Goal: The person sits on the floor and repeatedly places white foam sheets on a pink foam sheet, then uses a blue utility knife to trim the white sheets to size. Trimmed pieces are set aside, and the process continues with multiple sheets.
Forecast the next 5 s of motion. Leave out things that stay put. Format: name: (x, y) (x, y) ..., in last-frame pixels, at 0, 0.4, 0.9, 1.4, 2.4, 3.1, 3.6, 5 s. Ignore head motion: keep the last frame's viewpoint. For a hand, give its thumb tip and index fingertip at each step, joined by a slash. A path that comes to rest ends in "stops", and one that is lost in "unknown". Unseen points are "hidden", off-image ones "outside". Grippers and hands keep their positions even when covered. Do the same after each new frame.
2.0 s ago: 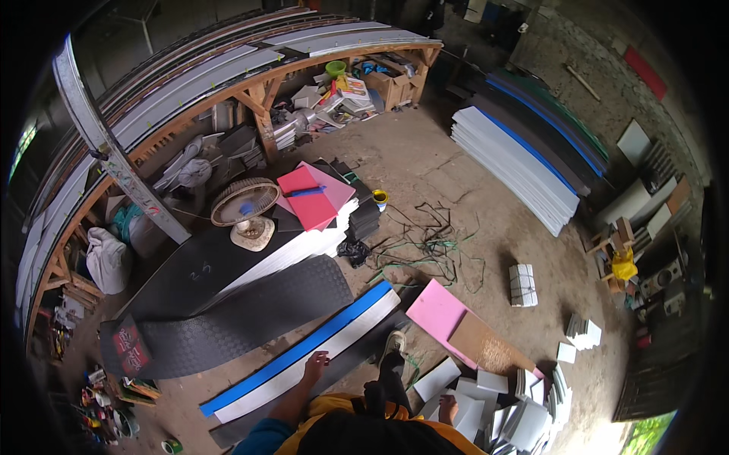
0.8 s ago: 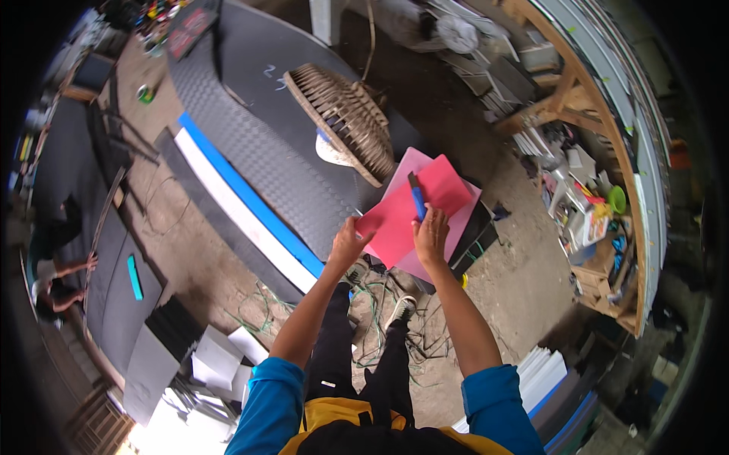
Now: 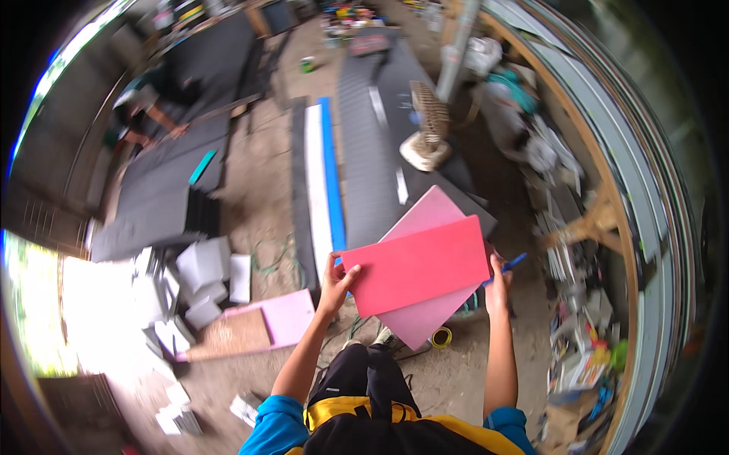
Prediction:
red rectangular template: (416, 266) (282, 338) (209, 404) (206, 358) (226, 367) (288, 326) (296, 318) (298, 315)
small pink sheet: (424, 275) (305, 331) (235, 397) (229, 365) (232, 379) (292, 335) (301, 323) (301, 323)
blue utility knife: (506, 268) (349, 290) (294, 322) (257, 341) (257, 394) (320, 351) (280, 319) (278, 322)
left hand: (358, 266)/(349, 255) (265, 363)/(253, 354) (206, 420)/(202, 415) (190, 373)/(189, 370) (207, 363)/(205, 353) (266, 326)/(262, 312) (268, 325)/(268, 315) (208, 317)/(203, 310)
right hand: (492, 259)/(496, 254) (336, 291)/(350, 273) (235, 362)/(238, 348) (248, 338)/(272, 329) (261, 386)/(275, 391) (323, 342)/(328, 345) (290, 324)/(295, 323) (225, 318)/(231, 314)

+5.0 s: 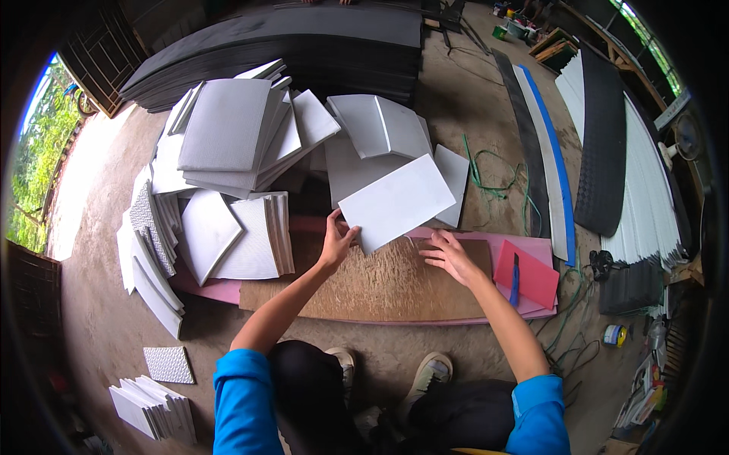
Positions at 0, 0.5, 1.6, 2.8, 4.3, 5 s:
red rectangular template: (526, 274) (526, 274) (526, 274) (526, 274) (527, 273) (454, 268)
smooth white foam sheet: (396, 204) (475, 233) (502, 203) stops
nicked white foam sheet: (451, 182) (451, 182) (455, 182) (461, 263) (452, 270) (431, 265)
left hand: (358, 227)/(342, 209) (439, 262)/(431, 241) (433, 206)/(422, 208) (436, 266)/(422, 247) (421, 322)/(424, 276) (425, 327)/(410, 276)
right hand: (435, 236)/(431, 233) (498, 245)/(493, 236) (486, 222)/(495, 214) (480, 287)/(484, 281) (518, 272)/(526, 247) (475, 246)/(472, 244)

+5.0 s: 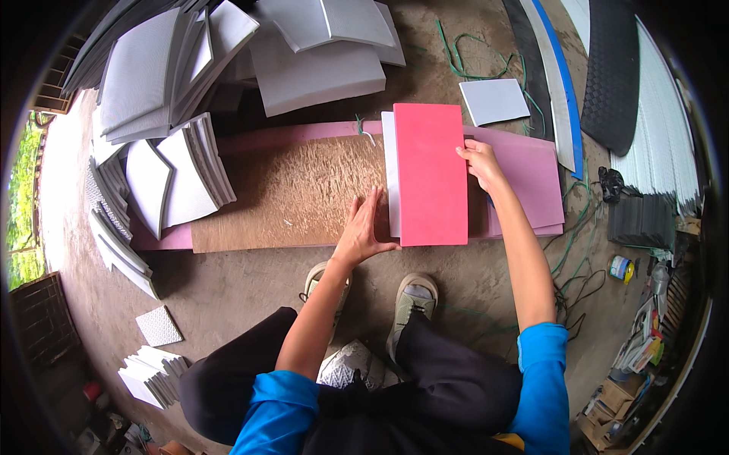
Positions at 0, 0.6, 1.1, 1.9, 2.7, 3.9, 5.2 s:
red rectangular template: (431, 174) (419, 172) (418, 173) (412, 173) (405, 173) (405, 167) (394, 151)
nicked white foam sheet: (391, 173) (384, 165) (383, 161) hidden hidden hidden (400, 106)
left hand: (398, 249)/(372, 188) (399, 244)/(389, 196) (396, 241)/(391, 198) (393, 240)/(390, 198) (385, 238)/(385, 199) (392, 233)/(381, 196) (347, 152)/(338, 138)
right hand: (455, 147)/(453, 144) (441, 147)/(439, 145) (439, 149)/(443, 142) (433, 156)/(441, 143) (430, 198)/(440, 179) (425, 182)/(433, 180) (469, 160)/(501, 124)

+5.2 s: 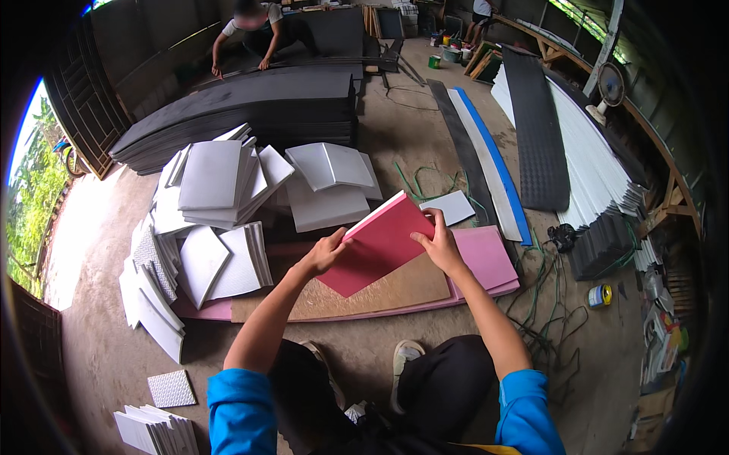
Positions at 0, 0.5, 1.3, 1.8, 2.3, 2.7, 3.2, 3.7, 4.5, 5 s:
red rectangular template: (377, 247) (391, 258) (411, 256) (402, 240) stops
nicked white foam sheet: (375, 215) (391, 222) (298, 242) (182, 325) (178, 364) (197, 399) (203, 409) (202, 407) (190, 389) (186, 393)
narrow embossed white foam sheet: (171, 389) (171, 389) (171, 389) (171, 389) (171, 389) (171, 389) (169, 390) (165, 379) (161, 351) (166, 270)
left hand: (352, 239)/(346, 237) (363, 248)/(360, 252) (282, 258)/(269, 246) (222, 345)/(195, 344) (220, 407)/(214, 406) (217, 407)/(208, 412) (225, 422)/(214, 427) (224, 420)/(213, 424) (194, 394)/(191, 403) (182, 291)/(154, 278)
right hand: (412, 235)/(424, 213) (437, 235)/(447, 222) (398, 244)/(401, 239) (227, 305)/(213, 291) (210, 347)/(204, 339) (225, 379)/(224, 377) (200, 384)/(182, 364) (189, 376)/(183, 358) (197, 332)/(185, 344) (249, 276)/(232, 262)

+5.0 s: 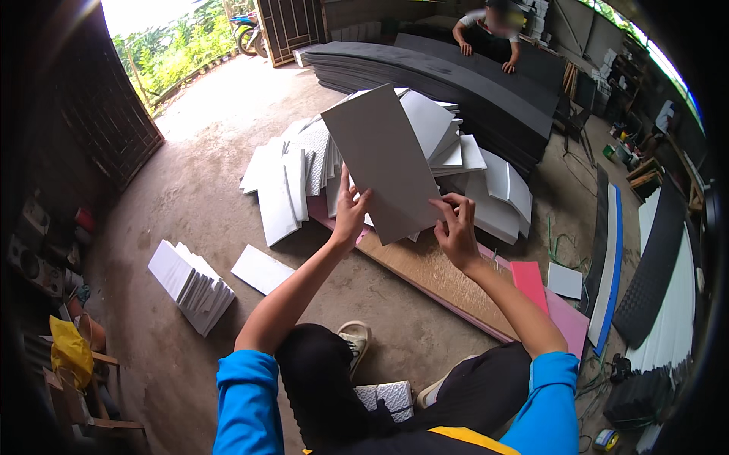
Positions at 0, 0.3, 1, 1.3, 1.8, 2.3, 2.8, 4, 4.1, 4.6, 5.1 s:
narrow embossed white foam sheet: (383, 164) (433, 178) (405, 183) (289, 256) (266, 278) stops
wide white foam sheet: (398, 210) (398, 210) (398, 210) (398, 210) (398, 210) (398, 210) (398, 210) (372, 169) (392, 154) (516, 197) (521, 277)
left hand: (372, 191)/(346, 164) (412, 196)/(394, 167) (393, 235)/(379, 211) (307, 291)/(288, 286) (294, 307)/(264, 301) (292, 310)/(272, 298) (350, 263)/(334, 239) (354, 177)/(356, 165) (353, 153)/(356, 150) (480, 211)/(472, 204) (429, 304)/(442, 283)
right hand: (438, 221)/(438, 200) (470, 202)/(470, 190) (433, 212)/(441, 200) (332, 264)/(327, 253) (304, 282)/(302, 270) (305, 289)/(298, 274) (413, 240)/(409, 238) (438, 207)/(437, 207) (460, 209)/(460, 210) (544, 246)/(541, 243) (552, 289)/(554, 292)

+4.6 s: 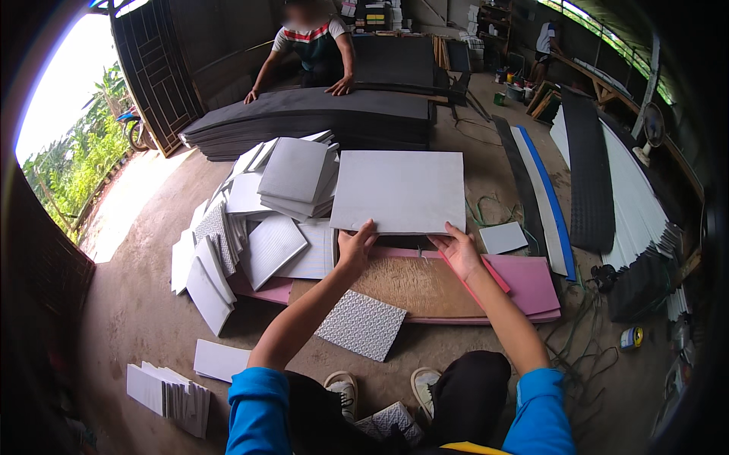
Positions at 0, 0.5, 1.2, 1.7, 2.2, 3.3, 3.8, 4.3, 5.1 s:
red rectangular template: (481, 276) (481, 276) (481, 276) (481, 276) (469, 276) (403, 277) stops
wide white foam sheet: (399, 192) (451, 257) (407, 290) (406, 286) (407, 284) stops
wide embossed white foam sheet: (361, 324) (357, 317) (274, 247) (289, 262) stops
left hand: (371, 222)/(362, 219) (376, 324)/(378, 299) (256, 255)/(244, 254) (314, 294)/(314, 272) (393, 330)/(389, 295) (406, 328)/(381, 299) (406, 329)/(387, 300) stops
right hand: (448, 224)/(445, 221) (487, 252)/(491, 253) (424, 274)/(431, 259) (422, 293)/(423, 278) (467, 288)/(485, 260) (416, 271)/(419, 258) (417, 274)/(420, 260) (417, 277)/(421, 263) (421, 281)/(425, 264)

